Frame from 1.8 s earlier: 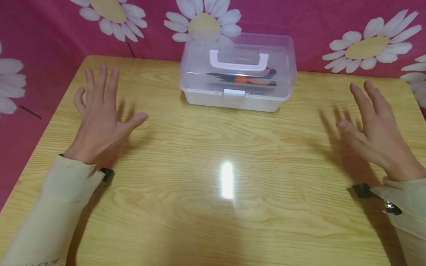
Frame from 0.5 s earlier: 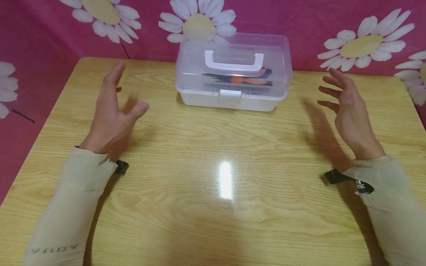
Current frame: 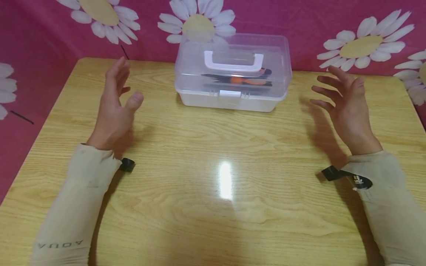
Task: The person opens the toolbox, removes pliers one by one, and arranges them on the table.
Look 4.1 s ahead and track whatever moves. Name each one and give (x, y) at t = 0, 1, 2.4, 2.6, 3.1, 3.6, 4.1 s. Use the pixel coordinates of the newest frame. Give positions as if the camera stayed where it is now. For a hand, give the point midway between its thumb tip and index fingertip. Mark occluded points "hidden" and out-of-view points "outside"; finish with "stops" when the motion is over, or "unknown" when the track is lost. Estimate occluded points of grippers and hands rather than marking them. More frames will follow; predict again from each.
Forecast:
left hand: (142, 76) (148, 67) (175, 68) (181, 71) (190, 74) stops
right hand: (338, 72) (333, 65) (292, 69) (285, 75) (278, 81) stops

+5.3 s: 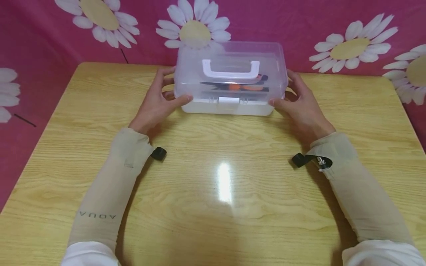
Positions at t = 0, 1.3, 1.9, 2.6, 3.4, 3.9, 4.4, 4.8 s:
clear plastic toolbox with white handle: (231, 79) (235, 93) (236, 98) (238, 107) (240, 117) stops
left hand: (189, 84) (191, 101) (191, 108) (190, 119) (189, 130) (187, 126) (191, 113) (194, 109)
right hand: (275, 87) (281, 102) (283, 108) (285, 119) (288, 131) (289, 129) (295, 120) (294, 115)

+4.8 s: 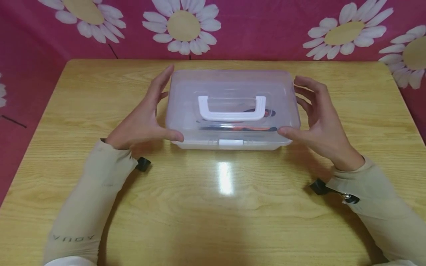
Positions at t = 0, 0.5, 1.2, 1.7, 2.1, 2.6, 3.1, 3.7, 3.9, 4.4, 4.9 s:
right hand: (287, 105) (283, 103) (284, 118) (266, 149) (252, 159) (241, 163) (232, 165) (234, 155) (234, 154) (235, 150) (237, 148)

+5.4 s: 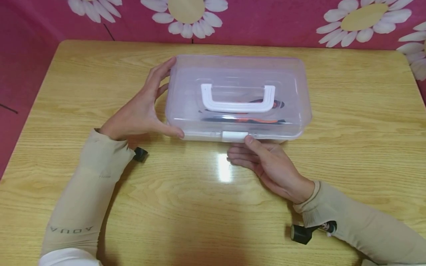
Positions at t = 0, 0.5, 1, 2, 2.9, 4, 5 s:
right hand: (239, 141) (240, 142) (240, 142) (240, 145) (238, 146) (235, 153) (232, 183)

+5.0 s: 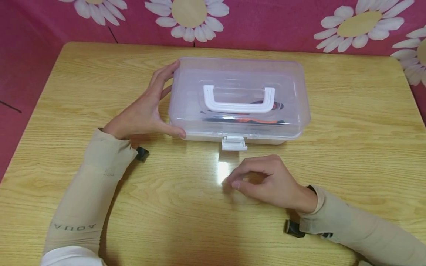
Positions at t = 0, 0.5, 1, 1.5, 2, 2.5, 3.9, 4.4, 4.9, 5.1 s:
right hand: (233, 182) (233, 186) (248, 160) (279, 136) (292, 112) (298, 103) (288, 111) stops

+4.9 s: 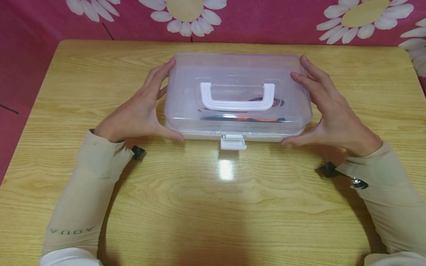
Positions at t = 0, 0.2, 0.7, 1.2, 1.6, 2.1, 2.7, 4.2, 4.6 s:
right hand: (289, 111) (290, 111) (291, 114) (292, 118) (292, 119) (293, 119) (296, 116) (304, 107) (309, 108)

